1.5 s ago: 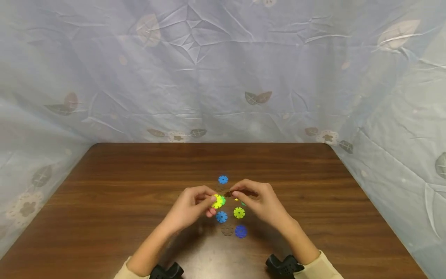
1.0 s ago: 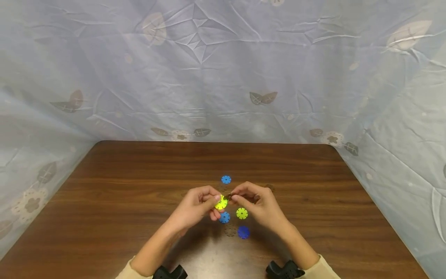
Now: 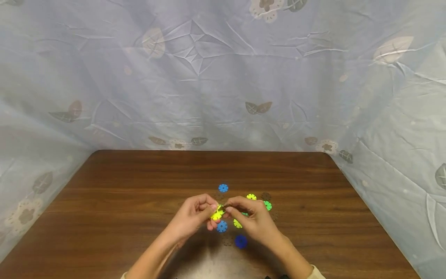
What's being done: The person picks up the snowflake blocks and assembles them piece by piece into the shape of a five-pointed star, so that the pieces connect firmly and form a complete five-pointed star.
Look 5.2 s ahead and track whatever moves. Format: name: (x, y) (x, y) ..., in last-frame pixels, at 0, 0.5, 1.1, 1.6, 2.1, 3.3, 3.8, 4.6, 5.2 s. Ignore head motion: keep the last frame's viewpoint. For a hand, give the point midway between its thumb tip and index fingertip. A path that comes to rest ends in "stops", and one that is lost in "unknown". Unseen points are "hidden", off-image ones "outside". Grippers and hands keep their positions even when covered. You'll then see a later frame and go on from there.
yellow snowflake block: (217, 214) (213, 202) (218, 206) (219, 207) (219, 205) (189, 194) (185, 195) stops
brown snowflake block: (224, 207) (218, 194) (222, 198) (224, 198) (223, 196) (189, 186) stops
dark blue snowflake block: (241, 242) (240, 240) (233, 203) (228, 203) (226, 202) (193, 188) stops
white snowflake block: hidden (198, 217) (198, 217) (198, 217) (198, 217) (198, 217) (200, 218) (209, 216) (226, 208)
yellow snowflake block: (238, 223) (238, 223) (238, 223) (238, 223) (238, 223) (238, 223) (241, 224) (247, 228) (238, 203)
left hand: (218, 208) (212, 200) (217, 205) (218, 206) (215, 203) (185, 192) (199, 216) (209, 216) (225, 210)
right hand: (225, 209) (240, 237) (234, 203) (229, 204) (226, 201) (233, 196) (242, 221) (245, 222) (239, 203)

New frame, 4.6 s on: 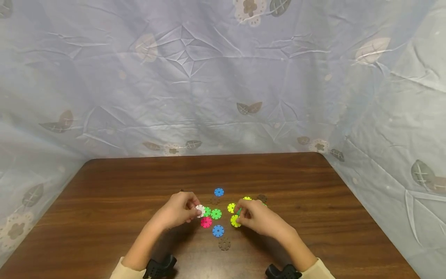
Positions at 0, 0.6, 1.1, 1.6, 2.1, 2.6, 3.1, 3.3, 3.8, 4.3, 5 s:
white snowflake block: (199, 211) (216, 203) (213, 195) (213, 200) (208, 193) (210, 193) stops
yellow snowflake block: (236, 221) (225, 197) (219, 190) (217, 195) (212, 185) (213, 184) (213, 183) (214, 182) (215, 184) stops
dark green snowflake block: (239, 212) (239, 212) (239, 212) (239, 212) (239, 212) (236, 207) (233, 199) (224, 188) (219, 189) (217, 191) (216, 191)
left hand: (200, 211) (214, 204) (211, 196) (211, 199) (206, 196) (208, 196) stops
right hand: (235, 217) (228, 197) (222, 192) (221, 195) (235, 207) (234, 206) (232, 199) (227, 189) (223, 190) (221, 192) (219, 192)

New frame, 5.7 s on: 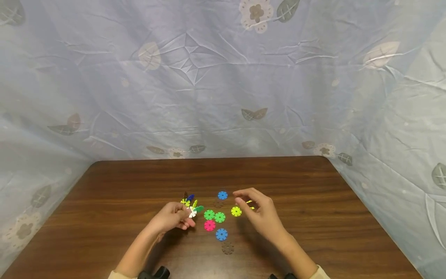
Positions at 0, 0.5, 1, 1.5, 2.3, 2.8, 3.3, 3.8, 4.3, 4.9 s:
pink snowflake block: (210, 226) (210, 226) (210, 226) (211, 226) (213, 226) (213, 229) (210, 224) (224, 211) (223, 210) (219, 208)
brown snowflake block: (252, 218) (252, 218) (252, 218) (252, 218) (252, 218) (252, 218) (249, 215) (236, 204) (232, 207) (228, 204)
left hand: (191, 214) (192, 212) (186, 209) (208, 227) (210, 227) (212, 229) (212, 222) (223, 212) (223, 212) (219, 209)
right hand: (234, 197) (234, 198) (236, 198) (256, 215) (253, 219) (252, 219) (247, 213) (238, 203) (234, 208) (230, 207)

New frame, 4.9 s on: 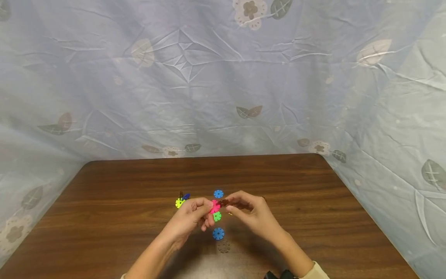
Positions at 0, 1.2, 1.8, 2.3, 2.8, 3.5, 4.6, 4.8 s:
pink snowflake block: (215, 206) (213, 205) (214, 206) (214, 207) (192, 219) (183, 224) (178, 224) (178, 224)
brown snowflake block: (223, 202) (218, 197) (220, 197) (220, 199) (205, 207) (187, 217) stops
light blue snowflake block: (218, 233) (228, 200) (224, 203) (220, 206) (199, 217) (190, 223) stops
left hand: (214, 207) (213, 207) (214, 208) (215, 209) (192, 221) (181, 221) (226, 248) (227, 240)
right hand: (226, 205) (229, 199) (226, 203) (223, 206) (224, 200) (238, 204) (255, 223) (249, 216)

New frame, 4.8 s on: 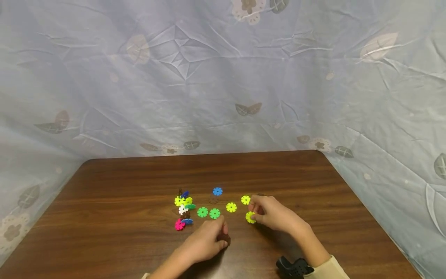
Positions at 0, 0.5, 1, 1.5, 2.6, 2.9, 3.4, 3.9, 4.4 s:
brown snowflake block: (226, 240) (221, 210) (220, 212) (221, 215) (218, 210) stops
yellow snowflake block: (251, 217) (231, 204) (230, 206) (229, 209) (224, 204) stops
left hand: (227, 237) (222, 209) (222, 213) (222, 216) (219, 211) (216, 207) (218, 210) stops
right hand: (249, 214) (234, 203) (233, 205) (232, 208) (228, 199) (230, 204) (234, 211) (233, 202) (228, 206)

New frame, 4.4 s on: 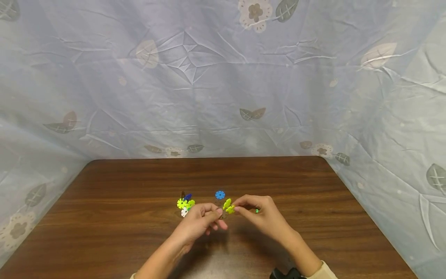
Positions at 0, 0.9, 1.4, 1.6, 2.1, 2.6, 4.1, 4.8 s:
brown snowflake block: (222, 213) (218, 221) (189, 238) (187, 239) (181, 242) hidden (183, 243) hidden
yellow snowflake block: (227, 204) (222, 211) (194, 230) (192, 230) (188, 232) hidden (187, 232) (187, 232)
yellow snowflake block: (231, 209) (224, 217) (197, 235) (195, 237) (189, 239) hidden (190, 239) hidden
yellow snowflake block: (249, 203) (249, 203) (249, 203) (249, 203) (249, 203) (249, 203) (250, 208) (237, 212)
brown snowflake block: (264, 202) (264, 202) (264, 202) (264, 202) (264, 202) (264, 202) (265, 210) (247, 209)
left hand: (223, 214) (217, 221) (189, 237) (185, 235) (178, 232) (222, 223) (248, 207) (237, 208)
right hand: (233, 209) (226, 214) (232, 204) (236, 202) (261, 202) (270, 219) (267, 210) (249, 206)

